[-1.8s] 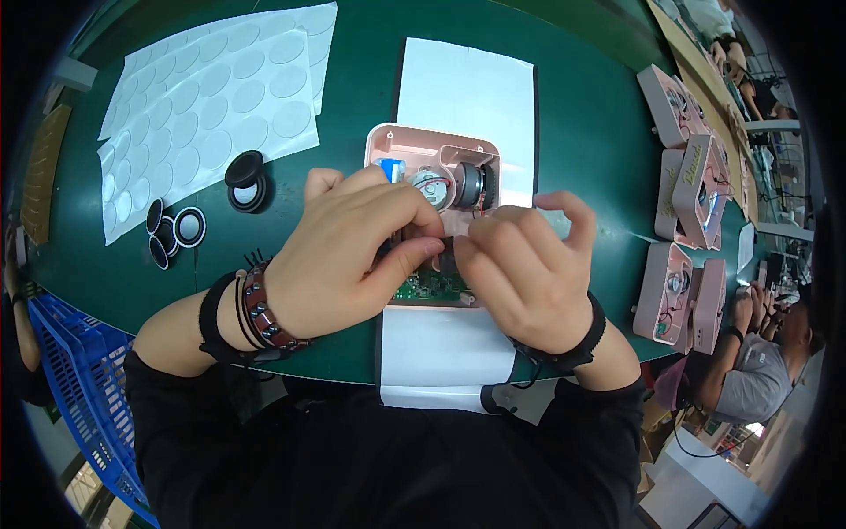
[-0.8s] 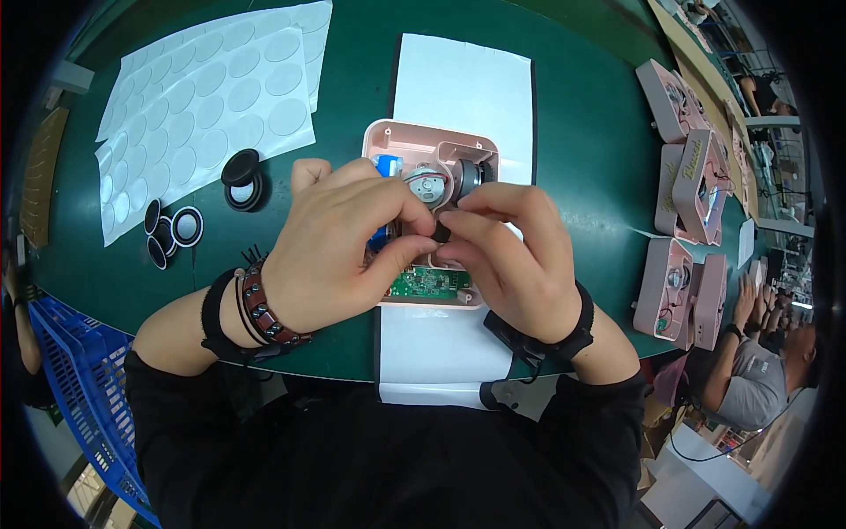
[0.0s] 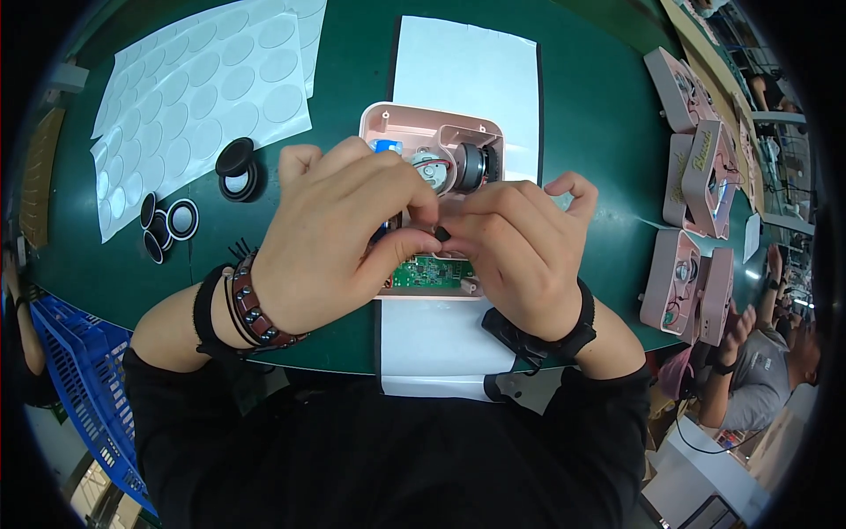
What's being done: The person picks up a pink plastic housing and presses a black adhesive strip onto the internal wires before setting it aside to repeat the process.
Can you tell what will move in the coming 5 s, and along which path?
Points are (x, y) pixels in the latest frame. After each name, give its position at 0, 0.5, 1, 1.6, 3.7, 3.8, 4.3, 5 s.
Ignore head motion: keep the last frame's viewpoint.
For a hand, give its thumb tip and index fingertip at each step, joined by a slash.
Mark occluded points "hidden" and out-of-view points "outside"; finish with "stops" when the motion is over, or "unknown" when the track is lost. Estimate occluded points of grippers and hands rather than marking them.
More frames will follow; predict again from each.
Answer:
pink plastic housing: (432, 198) (432, 198) (432, 198) (434, 201) (683, 100) stops
pink plastic housing: hidden hidden hidden hidden (648, 15) (643, 12) (627, 150) (613, 193)
long white backing sheet: (460, 205) (460, 205) (460, 205) (460, 205) (460, 205) (460, 205) (460, 205) (443, 233)
left hand: (415, 237)/(412, 227) (400, 233)/(411, 222) (410, 243)/(404, 237) (407, 237)/(406, 232) (411, 259)/(441, 222) (414, 261)/(444, 224) (400, 263)/(438, 220) (386, 342)/(438, 287)
right hand: (451, 234)/(459, 228) (452, 228)/(458, 230) (447, 242)/(457, 230) (446, 244)/(454, 234) outside outside (570, 172)/(587, 157) (471, 330)/(482, 324)

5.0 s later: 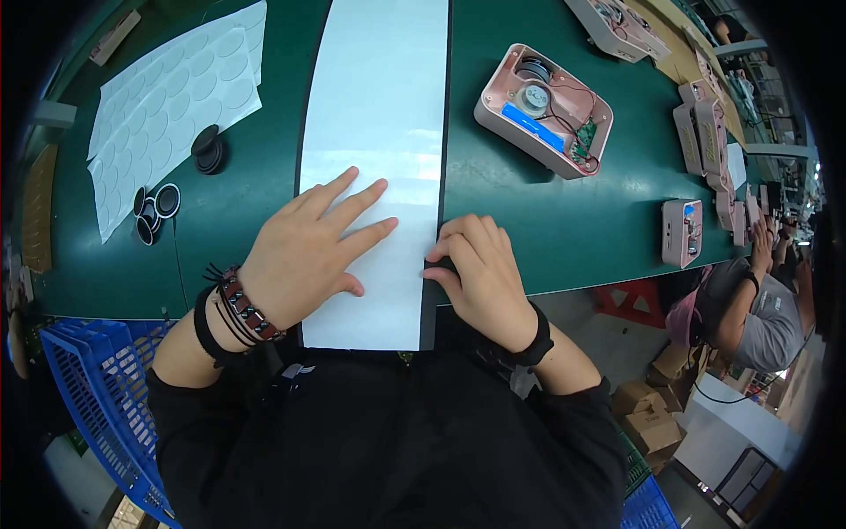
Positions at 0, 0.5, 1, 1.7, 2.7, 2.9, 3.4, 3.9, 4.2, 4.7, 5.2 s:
pink plastic housing: (545, 111) (545, 111) (489, 155) (482, 152) stops
black adhesive strip: (430, 280) (664, 93) (559, 149) (495, 145) (484, 161) (486, 169) (487, 190) (491, 184) stops
long white backing sheet: (373, 165) (369, 142) (352, 118) stops
left hand: (352, 292)/(389, 226) (392, 247)/(415, 193) (466, 192)/(462, 147) (463, 186)/(468, 168) (460, 182)/(454, 176) (461, 185)/(461, 179) (461, 185)/(465, 174) (470, 184)/(475, 178) (475, 180)/(472, 183) stops
right hand: (434, 270)/(439, 258) (619, 126)/(634, 90) (522, 212)/(543, 187) (495, 184)/(501, 175) (484, 178)/(485, 107) (491, 172)/(484, 126) (504, 199)/(510, 206) (501, 194)/(508, 192) (496, 184)/(507, 174) (498, 192)/(503, 184) (496, 188)/(506, 174)

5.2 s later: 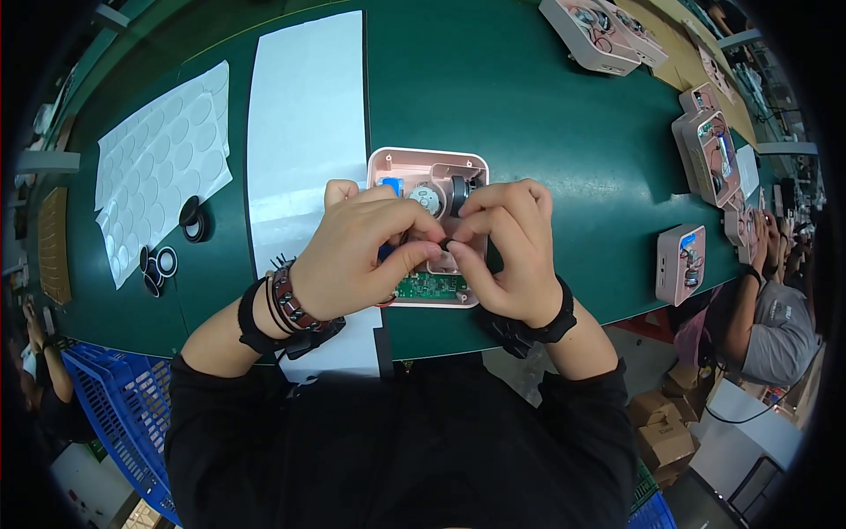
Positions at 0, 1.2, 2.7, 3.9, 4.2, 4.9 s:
pink plastic housing: (428, 226) (428, 226) (431, 224) (662, 141) stops
pink plastic housing: hidden hidden hidden outside outside (470, 122)
left hand: (429, 246)/(426, 246) (426, 245)/(418, 245) (418, 249)/(415, 244) (356, 263)/(361, 194) (341, 243)/(347, 178) (354, 319)/(356, 285)
right hand: (455, 249)/(459, 240) (443, 248)/(453, 243) (443, 249)/(452, 232) outside (463, 9)/outside (417, 291)/(408, 277)

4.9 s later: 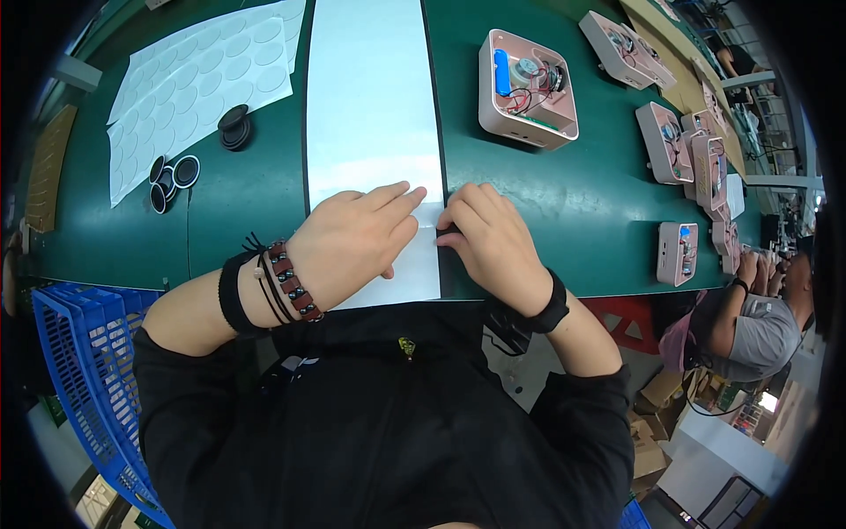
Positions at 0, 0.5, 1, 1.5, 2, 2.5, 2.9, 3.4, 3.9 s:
black adhesive strip: (443, 238) (442, 239) (623, 67) (515, 35) (542, 64) (523, 66) (541, 68) (549, 73) (555, 79)
left hand: (383, 264)/(395, 224) (385, 266)/(386, 233) (409, 226)/(419, 177) (504, 104)/(498, 69) (502, 118)/(515, 102) (490, 96)/(488, 95) (491, 95)/(504, 90) (508, 113)/(521, 74) (489, 95)/(511, 85)
right hand: (449, 242)/(446, 224) (451, 251)/(451, 238) (579, 134)/(620, 73) (530, 97)/(534, 30) (538, 132)/(548, 60) (537, 134)/(524, 73) (536, 120)/(543, 58) (532, 120)/(546, 63) (546, 139)/(553, 71)

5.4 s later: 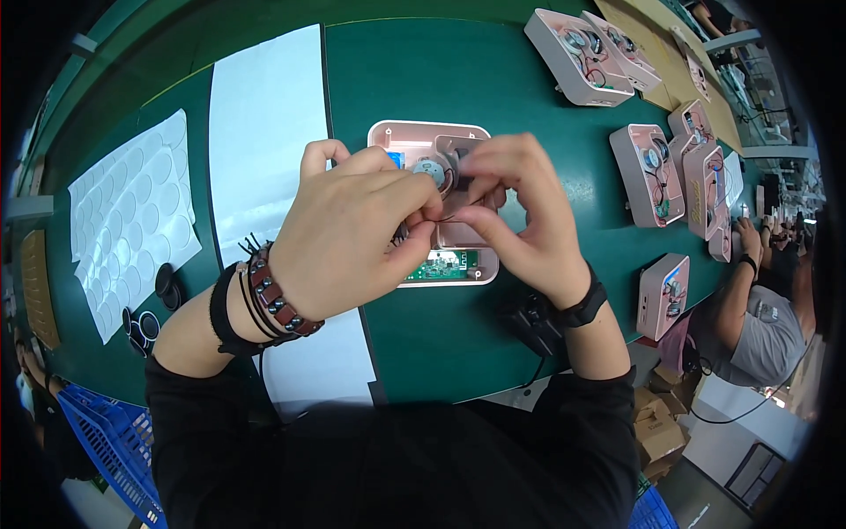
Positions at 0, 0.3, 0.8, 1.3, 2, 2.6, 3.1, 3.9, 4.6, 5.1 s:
black adhesive strip: (461, 179) (454, 223) (441, 228) (452, 232) (452, 228) (458, 230) (449, 232) (445, 238) (431, 232) (432, 228)
left hand: (420, 225)/(415, 224) (411, 229)/(405, 227) (418, 229)/(409, 228) (416, 234)/(421, 230) (431, 234)/(436, 230) (435, 241)/(436, 234) (430, 233)/(426, 230) (417, 230)/(423, 234) (405, 228)/(408, 225) (411, 220)/(413, 225)
right hand: (457, 213)/(459, 128) (454, 221)/(431, 158) (445, 220)/(427, 140) (471, 233)/(472, 231) (464, 249)/(469, 240) (466, 231)/(475, 211) (445, 245)/(459, 223) (445, 235)/(461, 230) (437, 237)/(445, 222) (443, 225)/(450, 219)

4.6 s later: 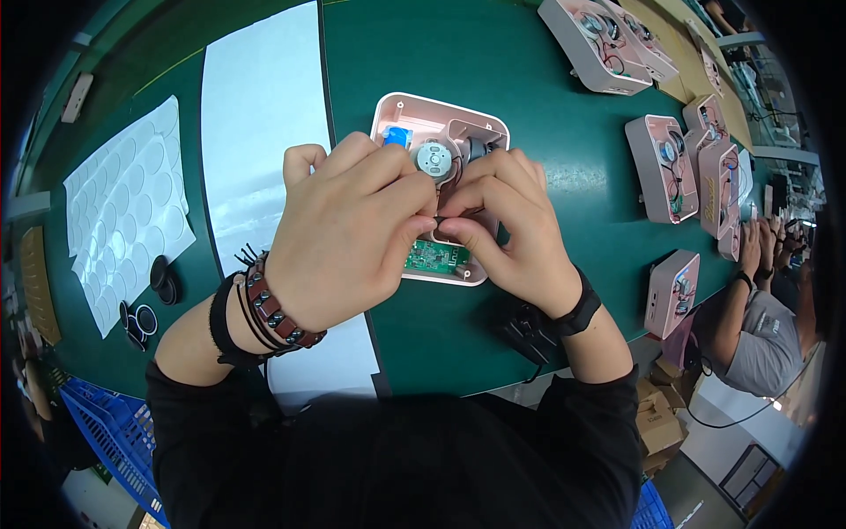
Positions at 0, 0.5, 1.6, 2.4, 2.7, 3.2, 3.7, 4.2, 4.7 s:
pink plastic housing: (439, 189) (442, 190) (523, 138) hidden hidden (630, 152) stops
pink plastic housing: outside outside outside outside outside (452, 53) (528, 108) stops
pink plastic housing: (77, 98) (77, 98) (77, 98) (77, 98) (77, 98) (77, 98) (77, 98) outside (289, 310)
left hand: (409, 218)/(413, 215) (415, 209)/(418, 215) (371, 139)/(364, 139) (369, 184)/(360, 186) (384, 187)/(371, 187) (368, 165)/(354, 169) (367, 135)/(366, 116) (373, 139)/(386, 145) (234, 95)/(254, 94)
right hand: (443, 227)/(452, 212) (450, 214)/(457, 209) (513, 200)/(525, 181) outside outside (480, 83)/(464, 74) (161, 94)/(149, 80) outside (350, 330)/(342, 297)

